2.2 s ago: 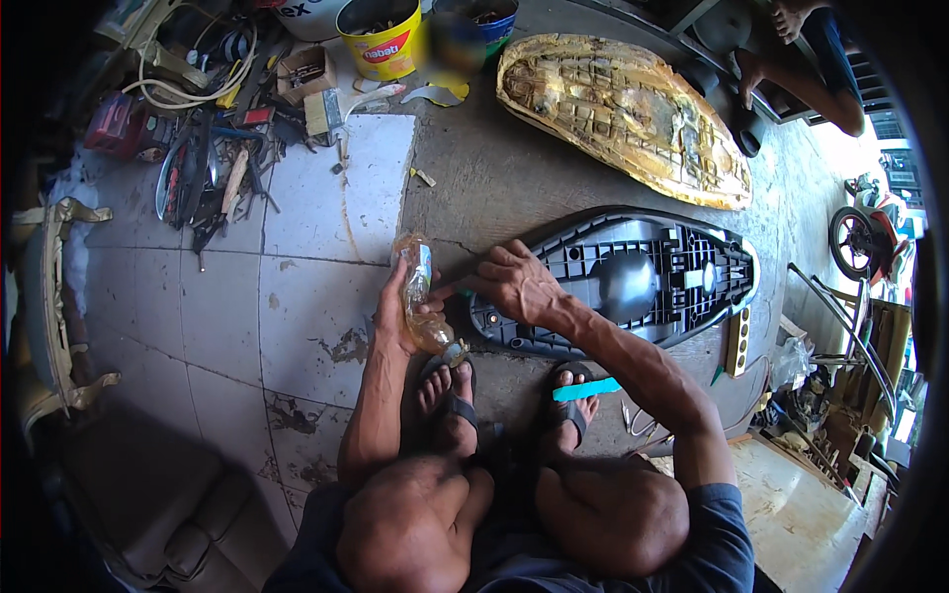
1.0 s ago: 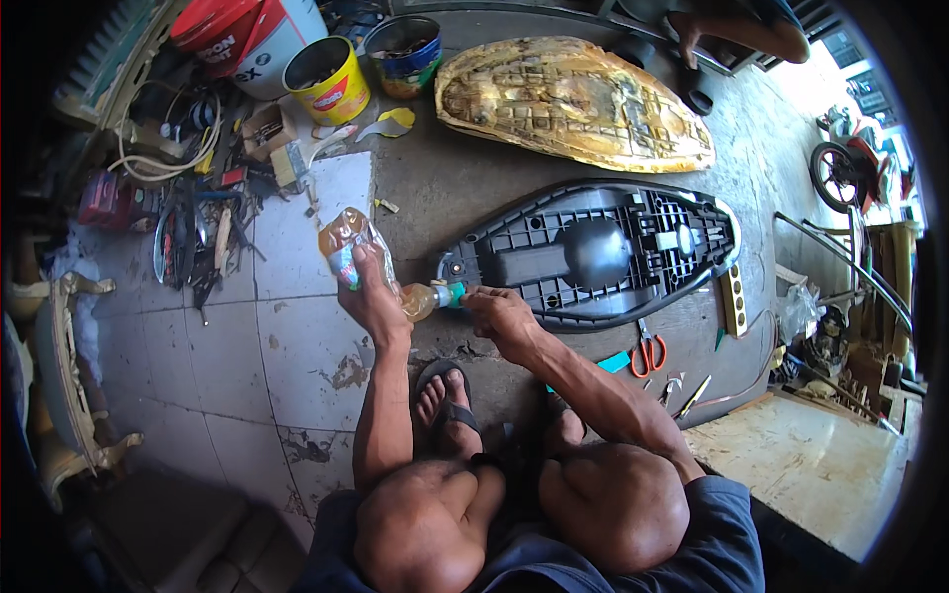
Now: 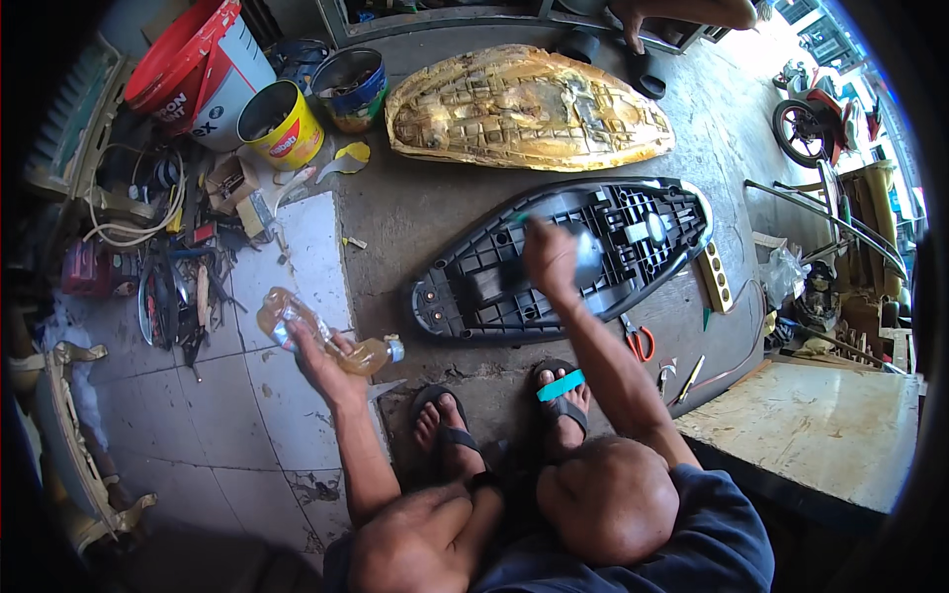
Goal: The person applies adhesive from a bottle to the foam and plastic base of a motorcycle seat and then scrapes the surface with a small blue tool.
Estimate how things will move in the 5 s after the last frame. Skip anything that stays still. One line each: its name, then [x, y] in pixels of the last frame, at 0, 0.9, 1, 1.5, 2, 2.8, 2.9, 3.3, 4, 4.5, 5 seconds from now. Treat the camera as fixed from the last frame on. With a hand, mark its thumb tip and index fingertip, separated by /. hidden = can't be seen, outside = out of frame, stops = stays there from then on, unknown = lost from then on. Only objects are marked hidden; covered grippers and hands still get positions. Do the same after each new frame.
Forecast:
clear plastic bottle of amber adhesive: [322, 339] [336, 332] [342, 333] [382, 307] [382, 301] [361, 330] [358, 330] [363, 323] [379, 324] [372, 315] [365, 313]
small teal scraper: [520, 219] [561, 214] [640, 223] [534, 287] [468, 324] [557, 247] [533, 258] [521, 244] [643, 270] [498, 319] [476, 313]
left hand: [296, 327]/[303, 314] [304, 314]/[314, 304] [312, 314]/[324, 304] [339, 287]/[366, 279] [366, 286]/[368, 281] [335, 311]/[345, 301] [334, 312]/[344, 302] [335, 308]/[345, 297] [356, 300]/[373, 295] [332, 295]/[358, 283] [333, 305]/[357, 297]
right hand: [528, 228]/[524, 225] [575, 224]/[570, 214] [638, 230]/[636, 222] [545, 295]/[543, 286] [482, 332]/[468, 327] [575, 256]/[576, 256] [554, 268]/[553, 266] [537, 259]/[538, 258] [637, 290]/[640, 287] [516, 326]/[506, 322] [496, 315]/[484, 315]

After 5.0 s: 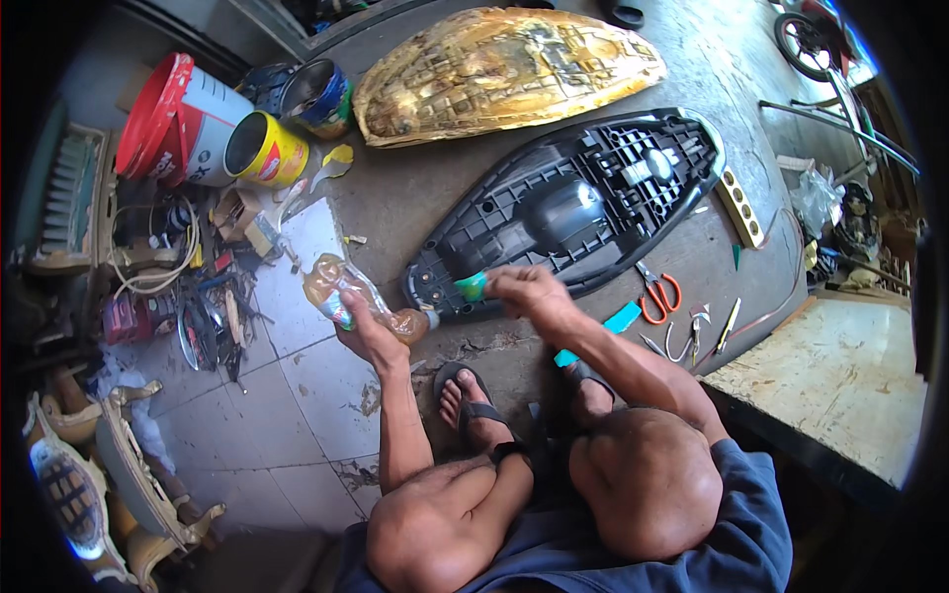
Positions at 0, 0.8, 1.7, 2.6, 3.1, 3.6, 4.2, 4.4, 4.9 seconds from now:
clear plastic bottle of amber adhesive: [363, 304] [402, 338] [350, 302] [328, 299] [319, 293] [315, 312] [345, 310] [338, 322] [355, 317]
small teal scraper: [472, 286] hidden [478, 266] [620, 240] [674, 191] [692, 181] [529, 291] [443, 317] [503, 274]
black plastic motorcycle seat base: [566, 213] [566, 213] [541, 195] [571, 189] [589, 189] [608, 190] [591, 195] [575, 199] [552, 200]
left hand: [330, 302]/[354, 291] [364, 323]/[396, 318] [317, 293]/[346, 284] [294, 279]/[331, 265] [285, 282]/[328, 266] [272, 280]/[321, 268] [299, 290]/[343, 273] [297, 299]/[341, 277] [309, 299]/[347, 277]
right hand: [491, 286]/[481, 287] [466, 321]/[476, 318] [507, 270]/[511, 260] [633, 259]/[635, 248] [677, 208]/[680, 198] [693, 200]/[696, 191] [546, 307]/[541, 292] [483, 334]/[465, 311] [535, 287]/[538, 279]

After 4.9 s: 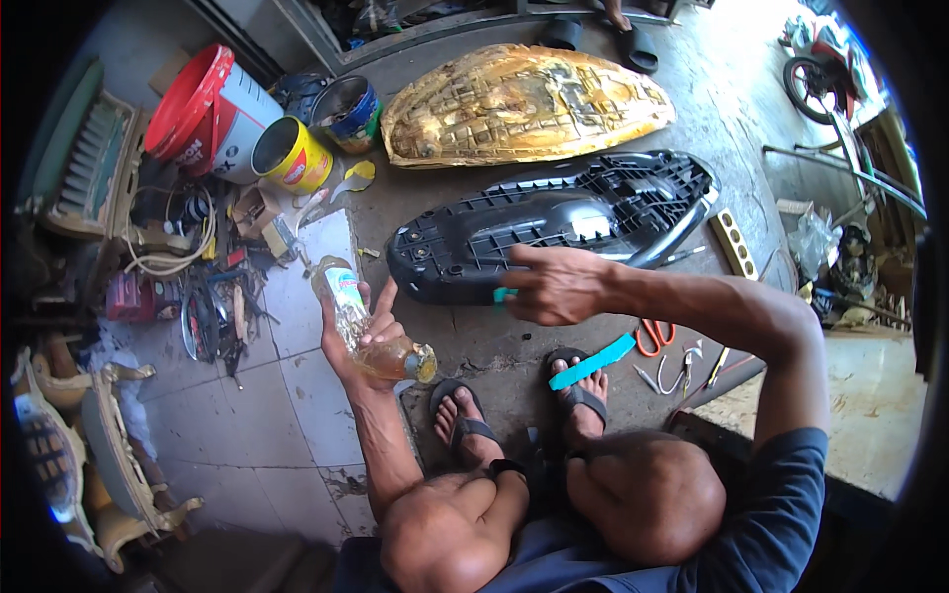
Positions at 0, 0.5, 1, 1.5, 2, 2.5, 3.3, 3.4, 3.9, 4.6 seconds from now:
clear plastic bottle of amber adhesive: [360, 323] [347, 326] [351, 321] [394, 340] [402, 349] [372, 340] [378, 337] [352, 332] [328, 272] [320, 352]
small teal scraper: [503, 295] [447, 246] [606, 287] [581, 316] [560, 267] [445, 294] [449, 292] [457, 295] [432, 323] [549, 206]
black plastic motorcycle seat base: [553, 228] [544, 233] [542, 233] [564, 241] [554, 255] stops
left hand: [317, 301]/[357, 283] [322, 298]/[358, 282] [326, 302]/[362, 288] [351, 323]/[383, 320] [371, 337]/[401, 335] [374, 342]/[402, 336] [356, 344]/[378, 343] [331, 343]/[348, 339] [313, 294]/[339, 296] [298, 354]/[304, 346]
right hand: [532, 309]/[535, 301] [470, 253]/[463, 243] [616, 279]/[612, 278] [584, 334]/[585, 322] [581, 269]/[579, 263] [463, 308]/[463, 299] [462, 293]/[467, 287] [473, 297]/[473, 292] [444, 317]/[443, 330] [558, 212]/[564, 216]

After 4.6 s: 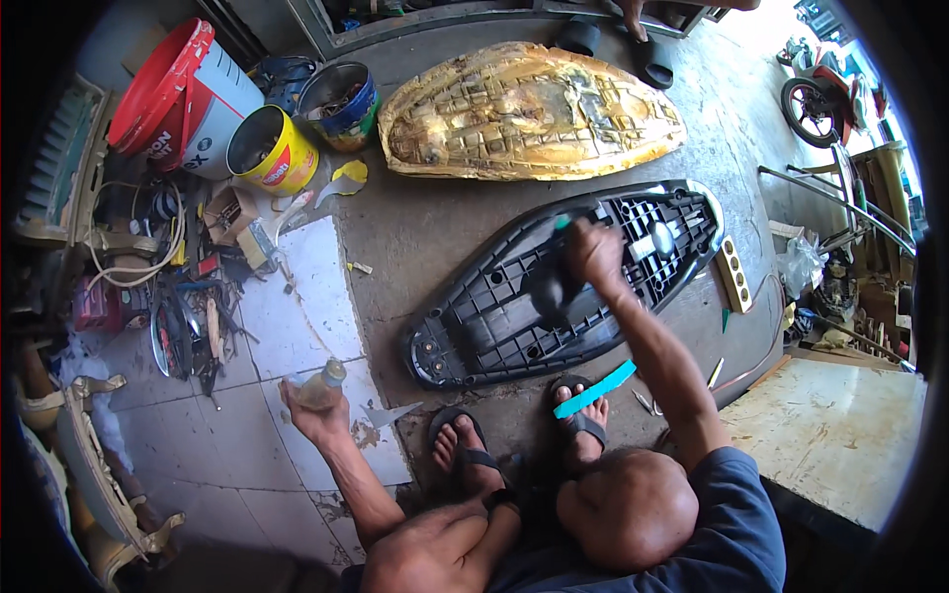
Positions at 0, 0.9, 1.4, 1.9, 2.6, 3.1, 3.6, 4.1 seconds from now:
clear plastic bottle of amber adhesive: [317, 390] [260, 362] [259, 388] [259, 388] [259, 388] [259, 388] hidden hidden
small teal scraper: [562, 224] [465, 379] [644, 305] [671, 245] [600, 283] [759, 353] [668, 246] [692, 370]
black plastic motorcycle seat base: [565, 286] [565, 286] [565, 286] [550, 277] stops
yellow motorcycle seat foam: [529, 114] [529, 114] [529, 114] [529, 114] [529, 114] [529, 114] [554, 97] [560, 136]
left hand: [283, 377]/[290, 367] [237, 375]/[247, 361] [355, 356]/[367, 349] [329, 346]/[344, 340] [334, 329]/[324, 321] [459, 181]/[460, 152] [518, 90]/[509, 84] [451, 149]/[450, 128]
right hand: [572, 232]/[577, 236] [481, 392]/[470, 385] [655, 320]/[656, 311] [676, 256]/[677, 251] [630, 290]/[629, 285] [744, 357]/[749, 352] [673, 279]/[676, 268] [723, 349]/[739, 339]

